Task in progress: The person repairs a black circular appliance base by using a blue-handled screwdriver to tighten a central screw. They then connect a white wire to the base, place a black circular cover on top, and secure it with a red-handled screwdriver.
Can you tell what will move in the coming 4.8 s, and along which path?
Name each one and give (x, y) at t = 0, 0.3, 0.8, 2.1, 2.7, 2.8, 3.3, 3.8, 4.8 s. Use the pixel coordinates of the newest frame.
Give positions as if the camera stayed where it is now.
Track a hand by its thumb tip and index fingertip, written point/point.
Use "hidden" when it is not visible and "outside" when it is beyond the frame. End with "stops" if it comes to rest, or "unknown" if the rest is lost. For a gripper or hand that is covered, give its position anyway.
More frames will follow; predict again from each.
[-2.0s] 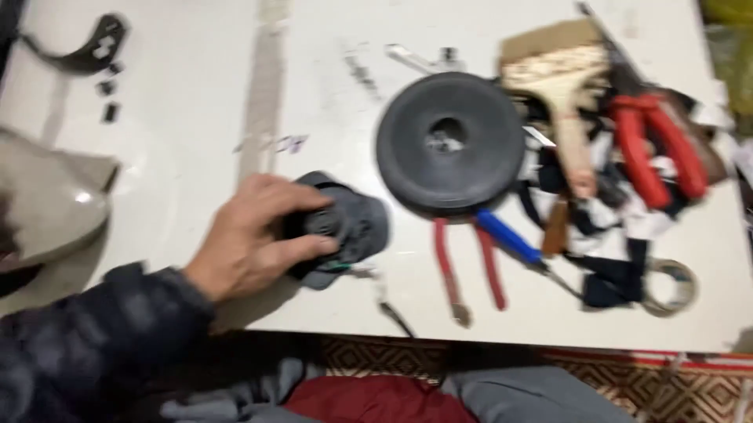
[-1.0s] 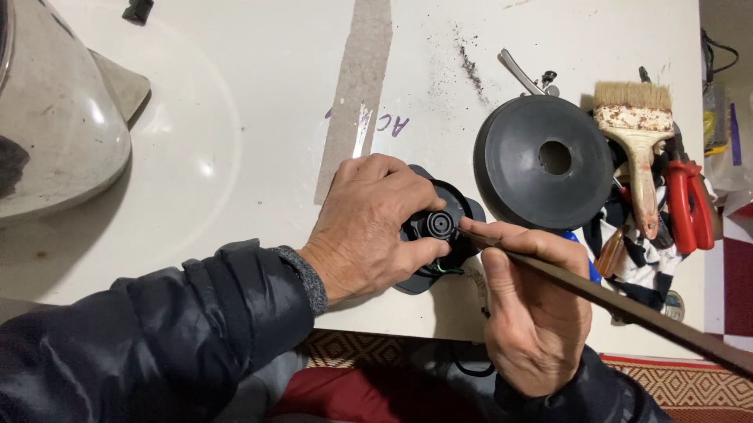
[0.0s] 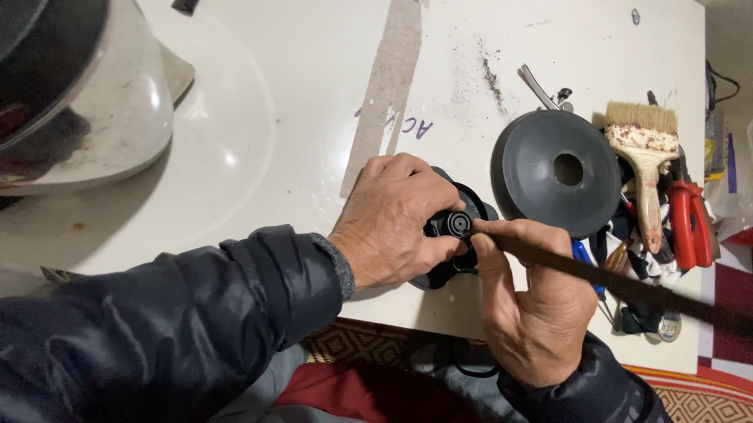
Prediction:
long metal file: (618, 283) (607, 311) (522, 247) (713, 176) (687, 157) stops
blue-handled screwdriver: (593, 280) (593, 280) (593, 280) (593, 280) (593, 280) (593, 280) (593, 280) (650, 266) (602, 263)
black kettle base with central connector: (458, 226) (466, 227) (459, 227) (463, 234) (472, 237) (471, 235) (474, 233) stops
left hand: (456, 244)/(455, 212) (470, 246)/(464, 213) (467, 245)/(474, 209) (465, 254)/(465, 214) (469, 256)/(475, 214) (471, 256)/(474, 214) (473, 256)/(473, 210) (472, 254)/(475, 212) (475, 248)/(473, 213)
right hand: (482, 243)/(492, 226) (478, 248)/(491, 228) (494, 236)/(511, 239) (729, 209)/(736, 195) (698, 183)/(707, 182) (706, 183)/(711, 183) (684, 282)/(687, 265) (642, 296)/(631, 283) (535, 254)/(576, 238)

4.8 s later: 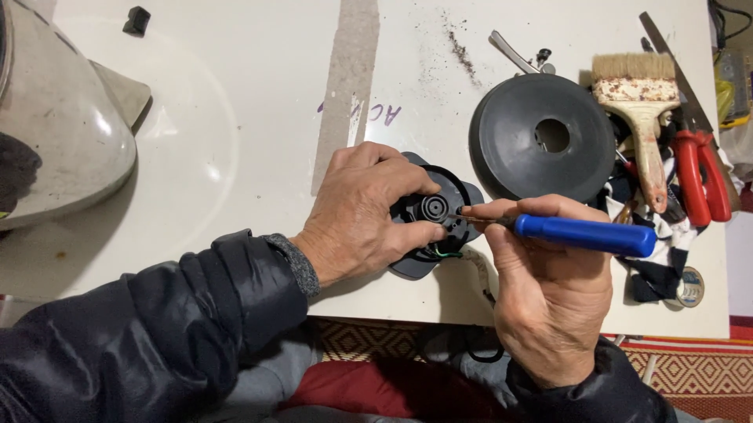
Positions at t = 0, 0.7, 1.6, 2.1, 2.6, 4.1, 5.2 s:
blue-handled screwdriver: (565, 231) (526, 219) (498, 258) (492, 275) (520, 232) (526, 208) (491, 271)
right hand: (492, 231)/(529, 209) (470, 219)/(482, 199) (455, 232)/(465, 211) (451, 235)/(459, 216) (466, 217)/(473, 207) (464, 209)/(475, 199) (443, 231)/(469, 219)

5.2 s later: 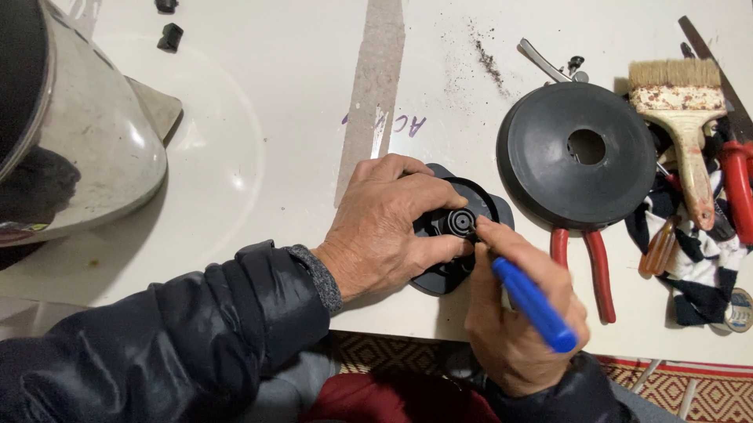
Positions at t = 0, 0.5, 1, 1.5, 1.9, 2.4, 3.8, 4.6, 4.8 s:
blue-handled screwdriver: (526, 294) (567, 204) (562, 169) (545, 203) (530, 259) (629, 231) (585, 266) (551, 293) (548, 302)
right hand: (474, 249)/(502, 238) (498, 219)/(506, 208) (492, 208)/(511, 183) (487, 219)/(506, 201) (485, 234)/(494, 222) (536, 207)/(556, 203) (508, 246)/(528, 229) (489, 249)/(496, 244) (487, 255)/(497, 249)

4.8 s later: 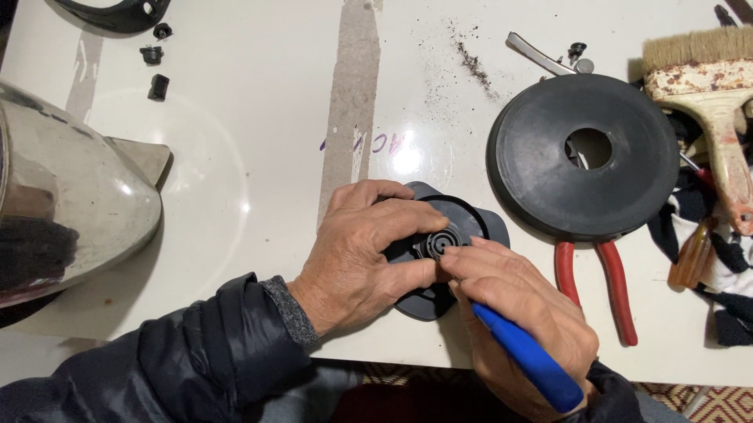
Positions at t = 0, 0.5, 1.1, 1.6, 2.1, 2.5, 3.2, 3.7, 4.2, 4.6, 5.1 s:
blue-handled screwdriver: (518, 345) (520, 354) (541, 326) (533, 342) (534, 354) (570, 325) (546, 252) (527, 250) (521, 255) stops
power cord with white-wrapped end: (497, 304) (497, 304) (497, 304) (497, 304) (497, 304) (497, 304) (497, 304) (497, 304) (485, 304) (479, 299) (492, 295)
right hand: (455, 290)/(461, 286) (453, 299)/(464, 289) (461, 290)/(462, 278) (461, 296)/(464, 281) (461, 302)/(465, 288) (481, 292)/(492, 280) (567, 297)/(561, 257) (545, 295)/(557, 266) (480, 324)/(486, 294) (480, 315)/(480, 295) (486, 315)/(498, 279)

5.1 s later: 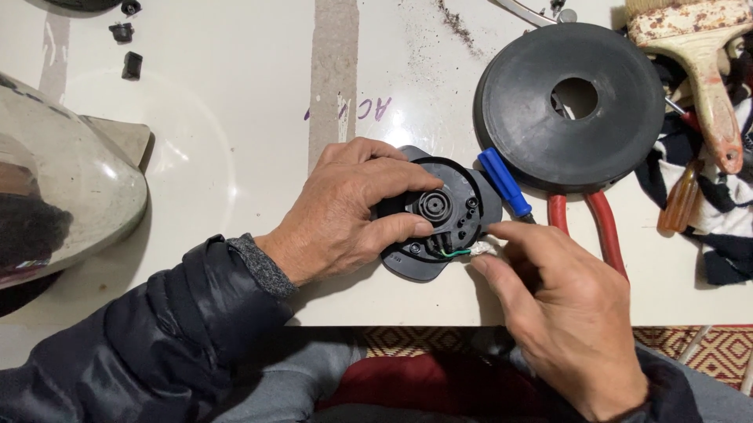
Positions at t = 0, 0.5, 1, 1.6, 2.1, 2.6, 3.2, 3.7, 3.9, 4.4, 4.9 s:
power cord with white-wrapped end: (485, 248) (491, 246) (490, 236) (486, 229) (481, 230) (479, 229) (482, 240) (480, 226) (471, 230) stops
left hand: (430, 227)/(438, 187) (428, 228)/(436, 186) (430, 229)/(438, 185) (429, 229)/(438, 188) (446, 244)/(440, 184) (452, 244)/(434, 185) (444, 239)/(456, 180) (452, 248)/(455, 181) (453, 250)/(452, 183) (450, 248)/(449, 185) (451, 249)/(446, 186)
right hand: (479, 265)/(489, 230) (503, 272)/(509, 255) (505, 252)/(508, 238) (505, 240)/(505, 233) (512, 232)/(515, 243) (508, 225)/(505, 231) (492, 263)/(493, 267) (491, 248)/(493, 221) (496, 242)/(487, 232) (505, 237)/(485, 227) (497, 228)/(485, 228)

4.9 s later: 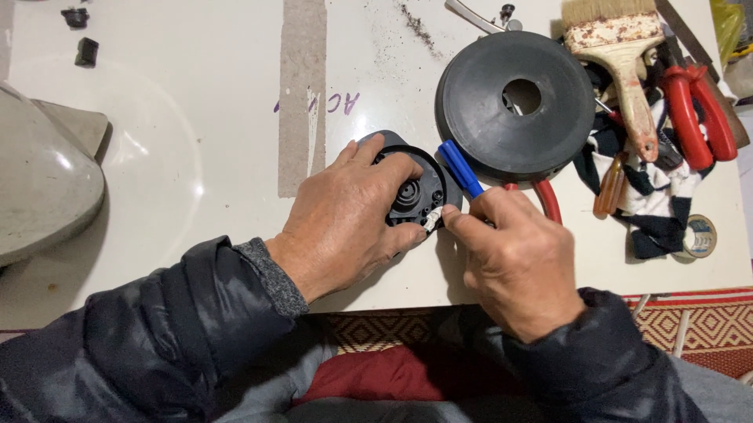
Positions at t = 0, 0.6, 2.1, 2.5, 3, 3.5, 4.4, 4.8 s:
left hand: (420, 234)/(413, 175) (419, 228)/(414, 178) (370, 219)/(426, 169) (384, 224)/(423, 172) (380, 222)/(423, 169) (386, 226)/(425, 168) (412, 232)/(424, 172) (411, 232)/(423, 173)
right hand: (460, 213)/(449, 213) (471, 230)/(448, 211) (457, 231)/(453, 223) (456, 233)/(454, 221) (457, 235)/(456, 218) (458, 231)/(455, 221) (463, 239)/(462, 215) (465, 246)/(467, 222)

